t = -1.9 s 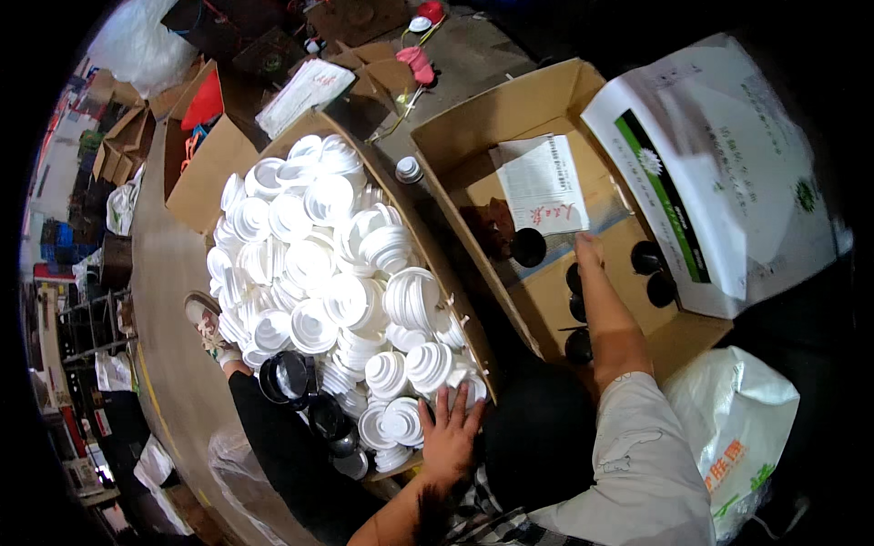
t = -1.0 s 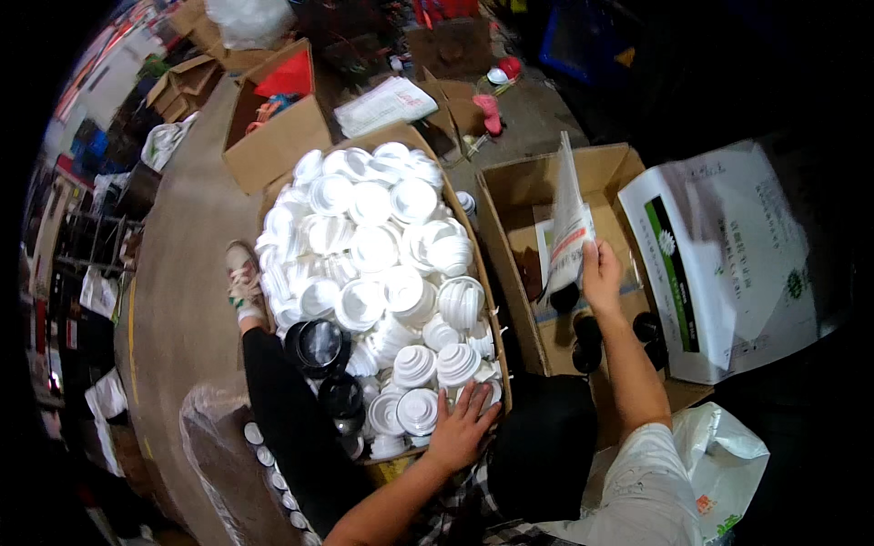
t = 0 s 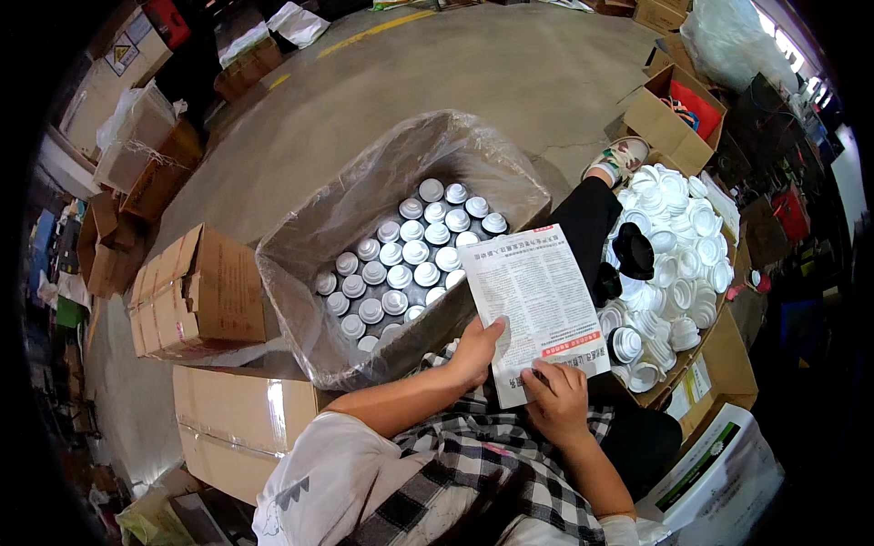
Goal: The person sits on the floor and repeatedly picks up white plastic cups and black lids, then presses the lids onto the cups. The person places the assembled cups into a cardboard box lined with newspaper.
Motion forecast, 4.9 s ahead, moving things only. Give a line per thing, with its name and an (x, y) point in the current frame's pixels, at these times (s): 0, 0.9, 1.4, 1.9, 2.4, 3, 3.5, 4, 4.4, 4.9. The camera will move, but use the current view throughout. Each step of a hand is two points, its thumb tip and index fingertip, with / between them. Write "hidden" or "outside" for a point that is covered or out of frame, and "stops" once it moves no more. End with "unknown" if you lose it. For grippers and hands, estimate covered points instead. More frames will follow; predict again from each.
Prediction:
large newspaper sheet: (534, 311) (528, 304) (594, 314) (690, 383) (761, 380) (732, 355) (764, 436) (755, 510) (717, 477) (691, 438)
folded newspaper insert: hidden (488, 362) (543, 334) (657, 329) (761, 384) (787, 389) (705, 224) (789, 272) (763, 375) (763, 375)
left hand: (502, 320)/(509, 310) (482, 302)/(498, 303) (493, 312)/(494, 273) (529, 218)/(531, 210) (607, 195)/(649, 181) (630, 206)/(653, 209) (642, 114)/(648, 111) (754, 264)/(753, 240) (694, 332)/(692, 333) (674, 394)/(689, 376)
right hand: (530, 397)/(527, 375) (527, 387)/(531, 371) (649, 408)/(654, 396) (767, 430)/(772, 415) unknown

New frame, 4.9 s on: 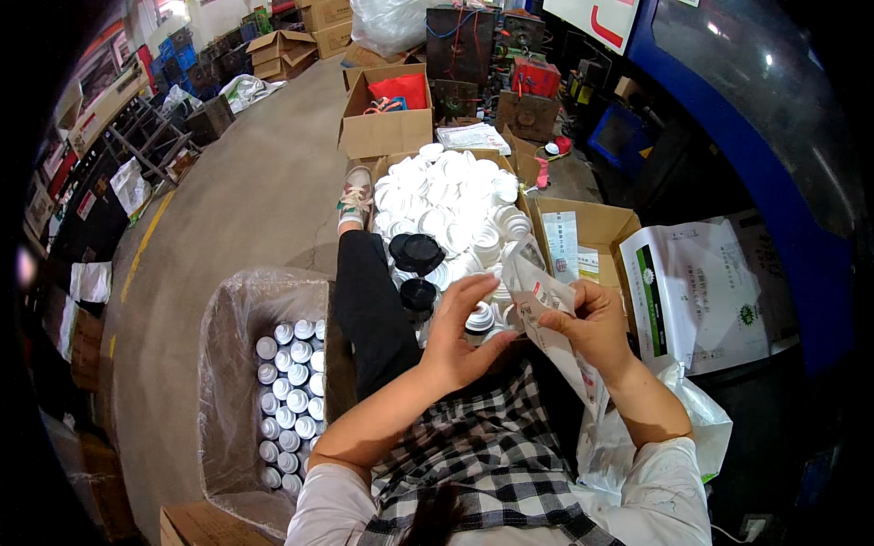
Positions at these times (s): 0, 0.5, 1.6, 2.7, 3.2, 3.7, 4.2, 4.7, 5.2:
large newspaper sheet: (563, 334) (544, 245) (203, 421) (278, 416) (271, 417) (254, 427) (260, 403) (280, 415) (280, 407)
left hand: (509, 326)/(503, 305) (300, 194)/(299, 186) outside (233, 509)/(241, 518) outside outside (300, 408)/(269, 395) (324, 403)/(298, 394) (329, 389)/(311, 381)
right hand: (542, 318)/(571, 320) (650, 107)/(643, 105) (337, 266)/(340, 255) (340, 265)/(338, 259) (354, 243)/(366, 238) (344, 254)/(351, 249) (330, 262)/(339, 256) stops

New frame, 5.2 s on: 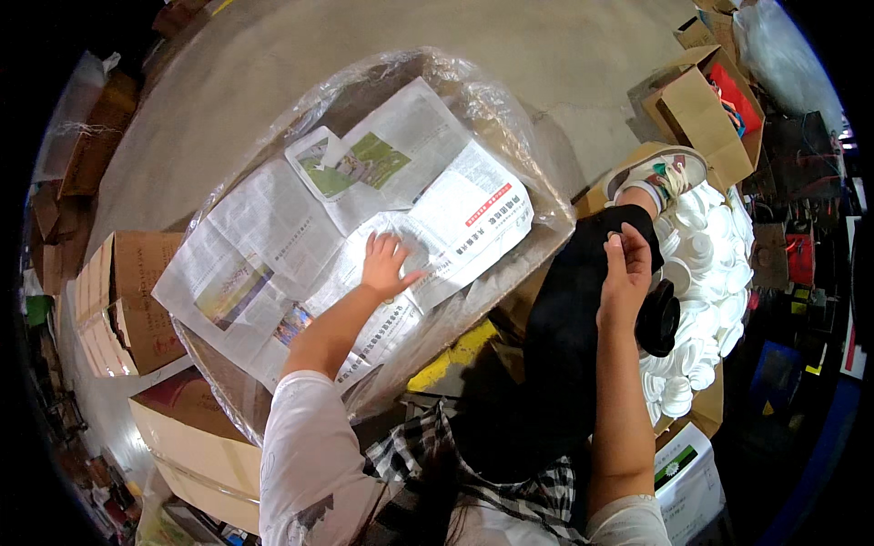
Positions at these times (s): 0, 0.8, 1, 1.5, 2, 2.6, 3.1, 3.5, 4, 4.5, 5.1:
large newspaper sheet: (348, 239) (353, 229) (353, 228) (355, 230) (344, 252) (325, 249) (331, 248) (346, 252) (343, 256) (359, 241) (367, 248)
left hand: (422, 277)/(411, 247) (438, 185)/(437, 159) (434, 165)/(424, 134) (398, 189)/(397, 174) (308, 282)/(285, 261) (364, 401)/(357, 369) (306, 416)/(315, 403) (315, 411)/(320, 397) (315, 318)/(275, 306) (369, 234)/(353, 218) (436, 175)/(430, 142)
right hand: (615, 239)/(622, 226) (611, 246)/(615, 234) (604, 247)/(609, 234) (597, 242)/(601, 230) (593, 242)/(596, 229) (482, 207)/(483, 197) (504, 215)/(505, 207) (525, 238)/(530, 233) (466, 258)/(468, 220) (467, 259)/(479, 228) (508, 336)/(503, 314)

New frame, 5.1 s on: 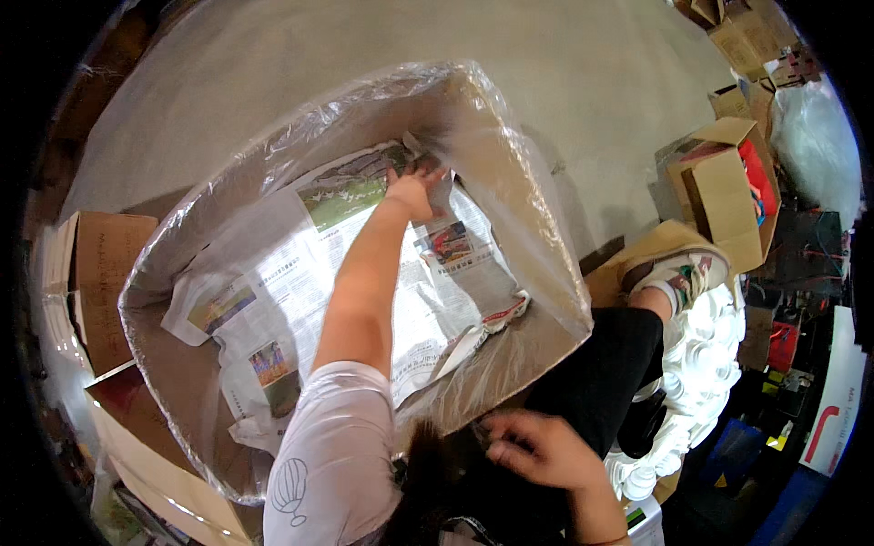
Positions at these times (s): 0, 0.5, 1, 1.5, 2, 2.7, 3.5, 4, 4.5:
large newspaper sheet: (348, 293) (337, 296) (331, 301) stops
black plastic lid: hidden hidden (623, 490) (607, 474) (605, 441) (591, 504) (581, 507) (578, 503) (583, 512)
white plastic cup: hidden hidden (584, 506) (584, 506) (603, 468) (605, 510) (591, 532) (581, 514) (575, 502)
left hand: (441, 212)/(441, 171) (331, 410)/(310, 365) (324, 348)/(316, 331) (605, 478)/(618, 458) (600, 439)/(608, 426) (599, 484)/(603, 491) (596, 485)/(597, 498) (595, 493)/(587, 492) (594, 494)/(582, 492)
right hand: (498, 446)/(496, 417) (508, 410)/(505, 388) (586, 463)/(589, 453) outside (597, 477)/(616, 469) (626, 532)/(623, 505) outside (565, 536)/(603, 536) (563, 534)/(600, 531)

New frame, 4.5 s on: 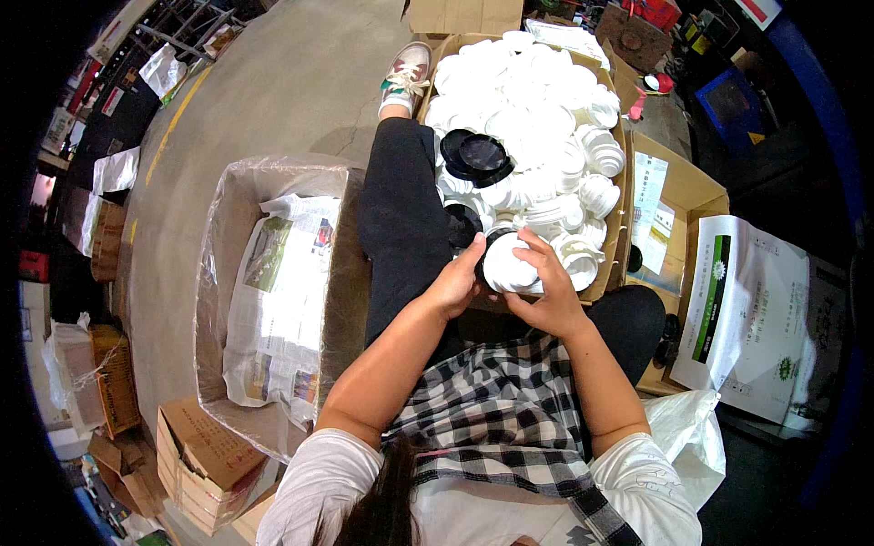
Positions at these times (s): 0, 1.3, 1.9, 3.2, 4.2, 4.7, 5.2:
black plastic lid: (492, 255) (451, 233) (399, 349) (304, 372) (276, 379) stops
white plastic cup: (511, 262) (451, 227) (403, 338) (304, 370) (276, 377) stops
white cup with black lid: (531, 257) (531, 257) (425, 370) (277, 370) (251, 373) stops
left hand: (480, 235)/(506, 250) (439, 243)/(440, 228) (373, 383)/(404, 344) (286, 385)/(292, 380) (308, 346)/(303, 333) (427, 398)/(434, 391) (448, 363)/(455, 357)
right hand: (513, 291)/(517, 250) (558, 234)/(561, 222) (440, 358)/(416, 331) (421, 327)/(421, 305) (479, 415)/(487, 395) (480, 396)/(480, 375) (653, 326)/(648, 324)

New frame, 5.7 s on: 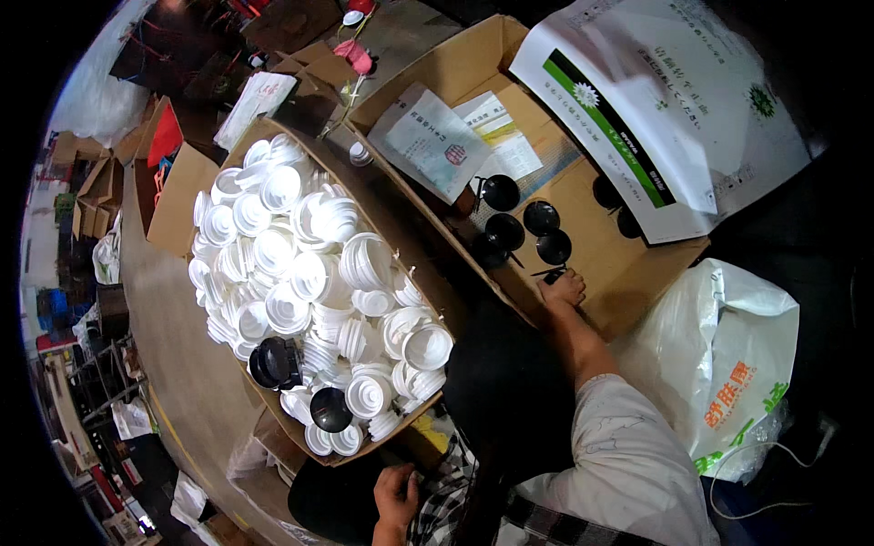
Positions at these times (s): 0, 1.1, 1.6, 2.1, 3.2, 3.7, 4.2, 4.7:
bunch of black lids: (546, 253) (532, 218) (527, 205) (329, 283) (320, 435) (305, 449) (312, 480) (335, 425)
left hand: (413, 476)/(412, 470) (334, 452)/(330, 445) (269, 429)/(269, 422) (328, 427)/(315, 408) (293, 420)/(277, 398) (285, 437)/(264, 412) (305, 468)/(297, 426) (339, 448)/(310, 398)
right hand: (540, 283)/(572, 272) (515, 226)/(545, 232) (518, 213)/(541, 215) (367, 289)/(365, 244) (355, 410)/(355, 388) (333, 418)/(327, 400) (369, 449)/(368, 440) (321, 351)/(324, 344)

